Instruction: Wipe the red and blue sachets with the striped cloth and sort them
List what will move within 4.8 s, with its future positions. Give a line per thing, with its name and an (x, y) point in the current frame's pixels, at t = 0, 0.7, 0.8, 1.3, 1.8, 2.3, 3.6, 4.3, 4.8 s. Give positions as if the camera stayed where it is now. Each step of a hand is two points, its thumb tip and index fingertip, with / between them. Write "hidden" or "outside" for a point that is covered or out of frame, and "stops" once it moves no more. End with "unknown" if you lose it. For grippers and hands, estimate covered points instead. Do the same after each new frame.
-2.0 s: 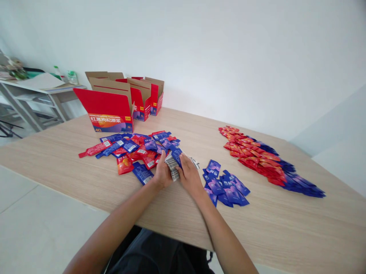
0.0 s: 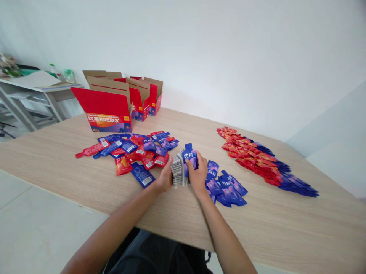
striped cloth: (178, 170) (174, 168) (178, 173) (173, 169) (166, 159) (173, 172) (168, 153) (160, 150) (173, 168)
blue sachet: (190, 160) (185, 160) (188, 160) (180, 156) (170, 155) (179, 166) (179, 162) (175, 165) (179, 150)
left hand: (172, 153)/(189, 157) (162, 149)/(185, 154) (169, 152)/(191, 159) (159, 150)/(183, 152) (147, 147)/(170, 144) (171, 153)/(187, 155) (173, 153)/(175, 148) (164, 146)/(160, 144) (184, 163)/(178, 157)
right hand: (188, 160)/(196, 150) (185, 163)/(186, 156) (187, 161)/(188, 155) (177, 167)/(180, 157) (175, 171)/(174, 161) (170, 179)/(177, 157) (183, 164)/(181, 154) (181, 164)/(177, 158) (184, 162)/(181, 154)

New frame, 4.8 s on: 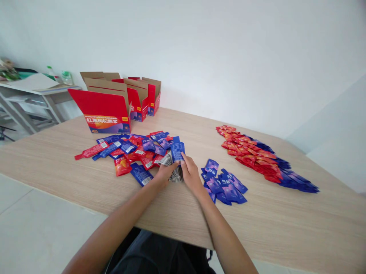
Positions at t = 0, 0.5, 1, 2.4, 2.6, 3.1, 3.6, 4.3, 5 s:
striped cloth: (172, 167) (167, 158) (179, 164) (171, 167) (170, 156) (175, 165) (178, 171) (167, 158) (164, 157)
blue sachet: (177, 150) (163, 143) (163, 143) hidden hidden hidden hidden hidden hidden
blue sachet: (212, 167) (211, 165) (205, 158) (173, 156) (168, 158) (173, 158) (189, 154) (181, 157) (177, 158)
left hand: (183, 162)/(177, 157) (164, 146)/(162, 149) (166, 152)/(177, 154) (157, 151)/(179, 152) (147, 149)/(173, 147) (161, 151)/(181, 153) (165, 153)/(185, 157) (148, 148)/(171, 144) (149, 147)/(170, 143)
right hand: (183, 161)/(180, 153) (202, 165)/(212, 162) (213, 156)/(208, 161) (177, 170)/(175, 158) (175, 172)/(172, 161) (177, 170)/(176, 157) (190, 158)/(194, 149) (182, 162)/(182, 157) (180, 164)/(178, 158)

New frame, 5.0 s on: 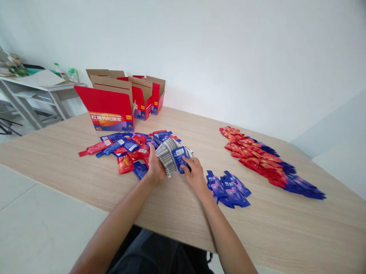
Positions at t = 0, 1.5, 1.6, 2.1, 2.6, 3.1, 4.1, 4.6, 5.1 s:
striped cloth: (167, 157) (177, 169) (178, 171) (177, 170) (178, 170) (182, 174) (181, 170) (180, 176) (179, 169)
blue sachet: (181, 158) (188, 160) (188, 160) (186, 159) (190, 159) (189, 156) (165, 142) (165, 142) hidden
blue sachet: (216, 186) (216, 186) (216, 186) (216, 186) (216, 186) (216, 186) (208, 176) (193, 175) (189, 170)
left hand: (152, 145)/(174, 142) (164, 152)/(188, 152) (168, 153)/(190, 154) (163, 152)/(188, 152) (176, 155)/(190, 157) (186, 160)/(182, 157) (176, 156)/(179, 160) (185, 161)/(191, 165) (180, 157)/(188, 160)
right hand: (183, 164)/(181, 158) (192, 160)/(194, 151) (192, 160)/(193, 151) (185, 164)/(184, 154) (187, 163)/(188, 153) (207, 155)/(203, 149) (207, 158)/(210, 167) (196, 158)/(199, 154) (186, 162)/(194, 151)

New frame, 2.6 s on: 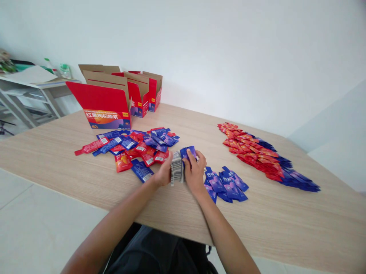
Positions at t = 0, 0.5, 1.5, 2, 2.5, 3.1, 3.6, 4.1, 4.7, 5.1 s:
striped cloth: (177, 167) (180, 171) (179, 167) (179, 173) (178, 166) (184, 177) (179, 169) (174, 161) (183, 170) (175, 164)
blue sachet: (188, 155) (188, 153) (163, 139) (163, 139) hidden hidden hidden hidden hidden hidden
blue sachet: (215, 182) (215, 182) (207, 172) (192, 171) (187, 167) (193, 163) (188, 154) (189, 154) (194, 152) (173, 155)
left hand: (174, 152)/(188, 154) (184, 157)/(181, 154) (174, 153)/(177, 157) (183, 158)/(190, 162) (178, 154)/(187, 157) (183, 160)/(192, 164) (170, 149)/(187, 155) (157, 145)/(181, 148) (170, 153)/(192, 154) (158, 151)/(182, 146)
right hand: (186, 160)/(186, 150) (205, 152)/(202, 145) (206, 155)/(209, 163) (195, 154)/(197, 150) (184, 159)/(192, 148) (191, 156)/(193, 153) (185, 159)/(184, 151) (187, 161)/(183, 152) (194, 155)/(196, 153) (179, 167)/(177, 155)

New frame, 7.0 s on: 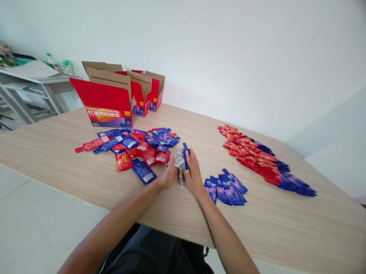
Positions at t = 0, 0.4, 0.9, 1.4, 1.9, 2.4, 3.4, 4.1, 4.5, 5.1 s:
striped cloth: (180, 165) (174, 161) (183, 173) (183, 171) (174, 160) (183, 169) (176, 166) (173, 163) (170, 150) (182, 173)
blue sachet: (186, 155) (181, 157) (188, 155) (194, 154) (187, 155) (197, 154) (182, 156) (176, 154) (170, 157) (181, 153)
left hand: (174, 153)/(190, 150) (158, 146)/(182, 145) (175, 154)/(190, 153) (176, 152)/(195, 155) (154, 145)/(180, 145) (169, 152)/(192, 154) (160, 150)/(185, 149) (155, 148)/(181, 146) (147, 141)/(172, 140) (188, 163)/(187, 159)
right hand: (184, 171)/(186, 152) (173, 175)/(178, 155) (190, 170)/(187, 151) (191, 159)/(190, 151) (185, 164)/(181, 155) (194, 158)/(201, 148) (181, 167)/(182, 152) (177, 170)/(176, 155) (173, 173)/(170, 158) (196, 176)/(194, 148)

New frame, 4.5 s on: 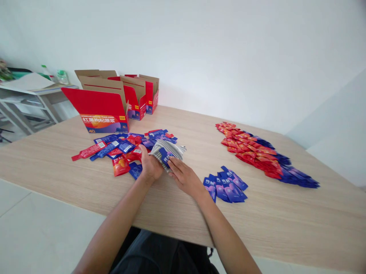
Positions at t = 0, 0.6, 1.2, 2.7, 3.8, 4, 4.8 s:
striped cloth: (166, 151) (179, 174) (160, 153) (180, 165) (178, 175) (177, 174) (171, 170)
blue sachet: (166, 158) (176, 154) (143, 142) (141, 144) (141, 144) (141, 144) hidden
blue sachet: hidden hidden hidden (205, 155) (188, 158) (187, 158) (181, 163)
left hand: (142, 144)/(167, 141) (184, 163)/(184, 159) (147, 140)/(146, 143) (166, 152)/(180, 154) (176, 157)/(188, 161) (172, 154)/(186, 159) (163, 150)/(184, 156)
right hand: (170, 175)/(165, 160) (192, 176)/(189, 148) (221, 163)/(232, 162) (212, 155)/(209, 156) (186, 166)/(186, 156) (184, 166)/(184, 157) (175, 179)/(180, 161)

